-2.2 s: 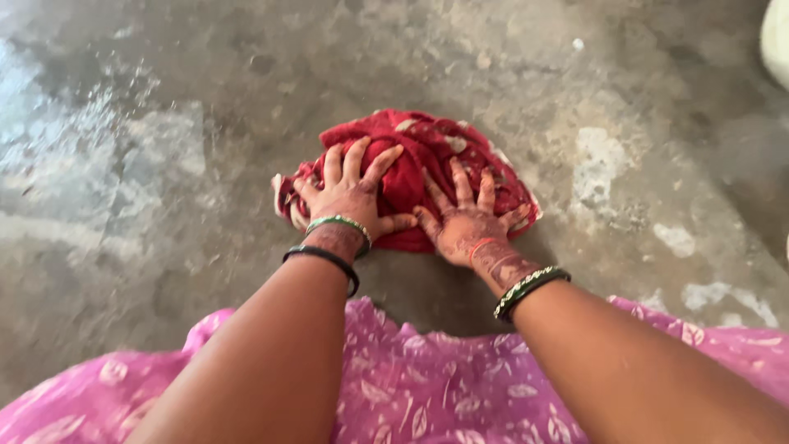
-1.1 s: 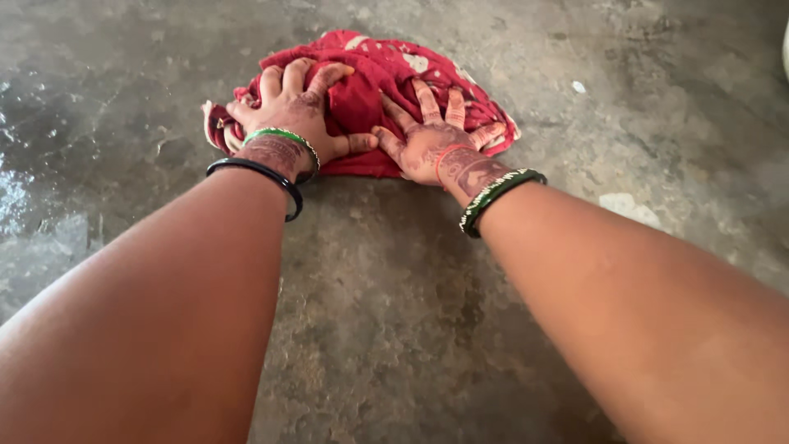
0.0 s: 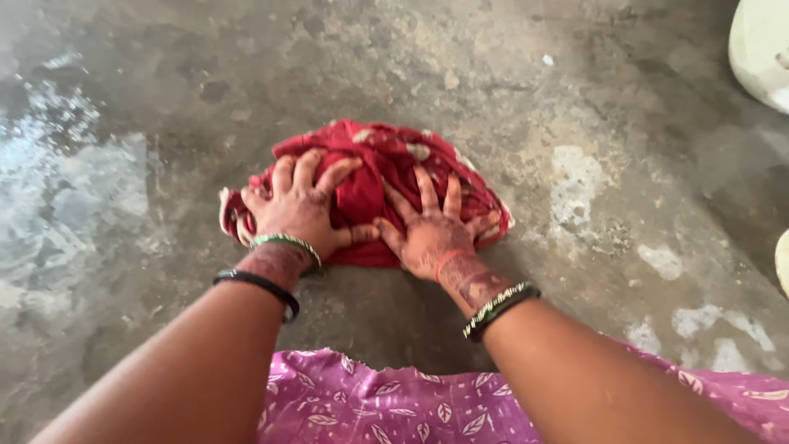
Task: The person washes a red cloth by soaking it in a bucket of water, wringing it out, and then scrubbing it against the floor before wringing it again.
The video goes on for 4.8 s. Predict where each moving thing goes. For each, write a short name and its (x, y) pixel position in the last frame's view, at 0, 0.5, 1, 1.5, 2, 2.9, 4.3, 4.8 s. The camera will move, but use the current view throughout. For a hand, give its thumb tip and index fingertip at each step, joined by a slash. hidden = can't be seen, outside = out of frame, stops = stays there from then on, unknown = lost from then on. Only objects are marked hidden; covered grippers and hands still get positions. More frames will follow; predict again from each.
red patterned cloth: (367, 194) (351, 99) (346, 74) (348, 137) (344, 159) (321, 49) (349, 16) (356, 41)
left hand: (376, 240)/(351, 163) (363, 141)/(339, 67) (355, 109)/(326, 41) (358, 174)/(326, 107) (355, 192)/(321, 127) (333, 82)/(298, 11) (358, 47)/outside (364, 72)/(338, 8)
right hand: (378, 227)/(387, 188) (363, 135)/(372, 99) (357, 103)/(368, 74) (361, 164)/(365, 132) (357, 185)/(360, 152) (341, 83)/(348, 55) (364, 41)/(373, 18) (371, 69)/(379, 43)

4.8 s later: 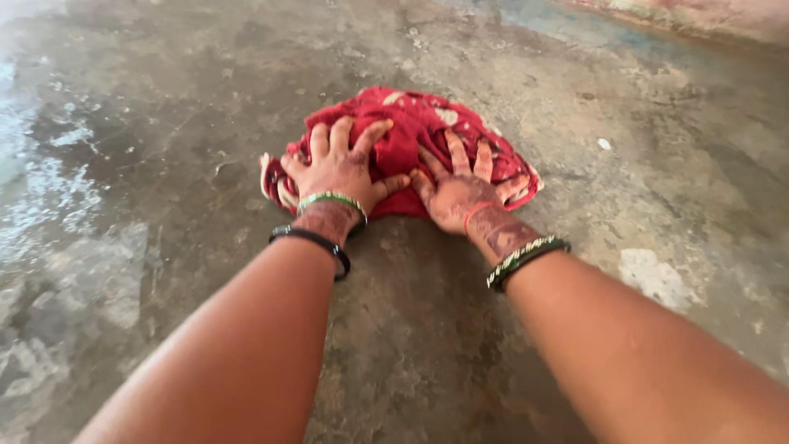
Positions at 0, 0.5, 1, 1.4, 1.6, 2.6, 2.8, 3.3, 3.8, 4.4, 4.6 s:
red patterned cloth: (399, 153) (401, 265) (404, 213) (405, 130) (410, 125) (427, 267) (428, 236) (428, 126) (426, 178) (443, 282) (443, 268)
left hand: (408, 185)/(384, 124) (410, 300)/(386, 232) (413, 249)/(389, 185) (415, 164)/(389, 98) (417, 159)/(393, 94) (435, 305)/(411, 237) (438, 273)/(413, 205) (436, 160)/(413, 93) (432, 215)/(409, 148) (451, 321)/(427, 252) (450, 306)/(426, 239)
right hand: (414, 179)/(421, 149) (414, 290)/(419, 254) (414, 239)/(424, 204) (412, 158)/(421, 125) (418, 153)/(429, 120) (437, 294)/(446, 253) (436, 261)/(447, 224) (433, 153)/(447, 116) (434, 208)/(446, 169) (450, 310)/(459, 264) (448, 295)/(458, 253)

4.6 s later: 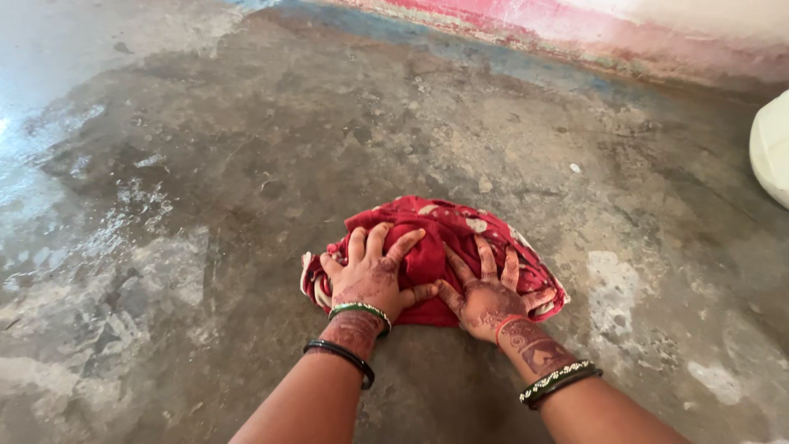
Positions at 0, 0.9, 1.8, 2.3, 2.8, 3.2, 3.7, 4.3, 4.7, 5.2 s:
red patterned cloth: (433, 261) (426, 153) (427, 234) (426, 150) (432, 131) (433, 227) (432, 233) (427, 131) (429, 157) (436, 266)
left hand: (439, 296)/(416, 233) (431, 186)/(413, 124) (431, 269)/(415, 205) (429, 181)/(414, 119) (436, 163)/(418, 100) (436, 259)/(417, 197) (434, 264)/(416, 206) (431, 160)/(411, 105) (432, 189)/(415, 134) (438, 298)/(419, 238)
right hand: (438, 288)/(447, 249) (430, 179)/(443, 148) (431, 260)/(441, 227) (430, 175)/(441, 145) (436, 155)/(447, 125) (438, 253)/(447, 219) (437, 255)/(445, 224) (430, 154)/(443, 129) (432, 181)/(444, 153) (439, 293)/(449, 255)

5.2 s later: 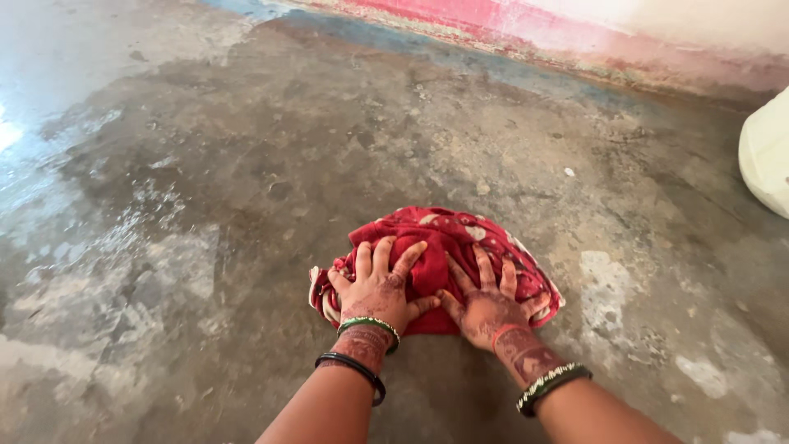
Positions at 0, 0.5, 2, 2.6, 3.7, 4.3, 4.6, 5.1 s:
red patterned cloth: (436, 270) (440, 235) (427, 269) (536, 119) hidden hidden hidden hidden
left hand: (439, 303)/(419, 241) (443, 267)/(422, 208) (435, 289)/(419, 237) outside unknown
right hand: (440, 298)/(450, 259) (445, 262)/(455, 225) (441, 286)/(450, 257) outside unknown

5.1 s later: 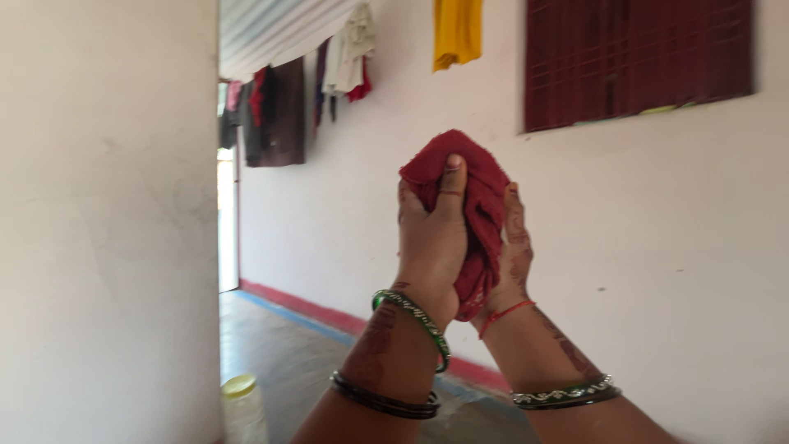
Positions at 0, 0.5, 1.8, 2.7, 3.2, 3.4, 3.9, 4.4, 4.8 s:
red patterned cloth: (464, 220) (454, 288) outside outside outside outside (394, 428) outside outside
left hand: (456, 154)/(434, 162) (448, 235)/(417, 249) outside/(388, 438) outside/(386, 435) outside outside outside/(391, 415) outside/(390, 436) outside
right hand: (516, 186)/(473, 175) (495, 266)/(472, 248) outside/(405, 443) outside/(404, 440) outside outside (400, 439)/(405, 420) outside/(407, 441) outside

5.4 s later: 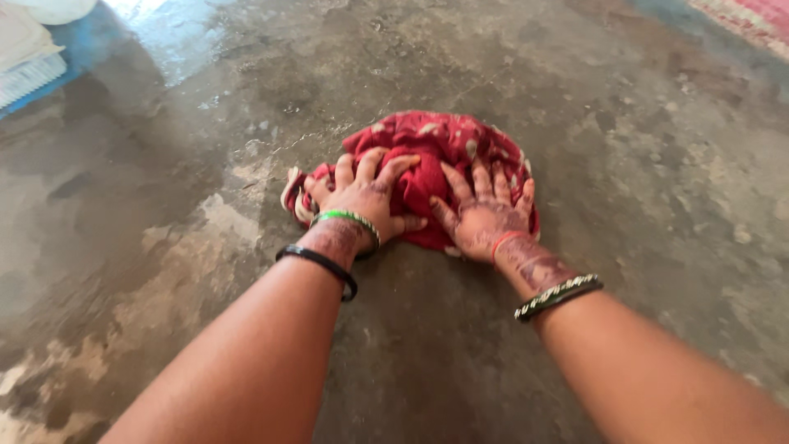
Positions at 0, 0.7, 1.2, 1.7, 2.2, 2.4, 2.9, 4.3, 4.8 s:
red patterned cloth: (419, 183) (413, 152) (427, 244) (423, 212) (429, 140) (428, 139) (430, 207) (328, 154) (236, 185)
left hand: (423, 231)/(413, 160) (417, 201)/(402, 132) (424, 301)/(413, 228) (424, 263)/(415, 189) (435, 187)/(422, 118) (434, 184)/(420, 115) (431, 258)/(418, 187) (333, 205)/(320, 132) (253, 233)/(203, 171)
right hand: (434, 205)/(448, 164) (427, 177)/(438, 138) (436, 271)/(448, 223) (433, 236)/(448, 193) (442, 164)/(455, 126) (439, 161)/(454, 124) (440, 232)/(453, 191) (337, 175)/(356, 134) (253, 204)/(250, 167)

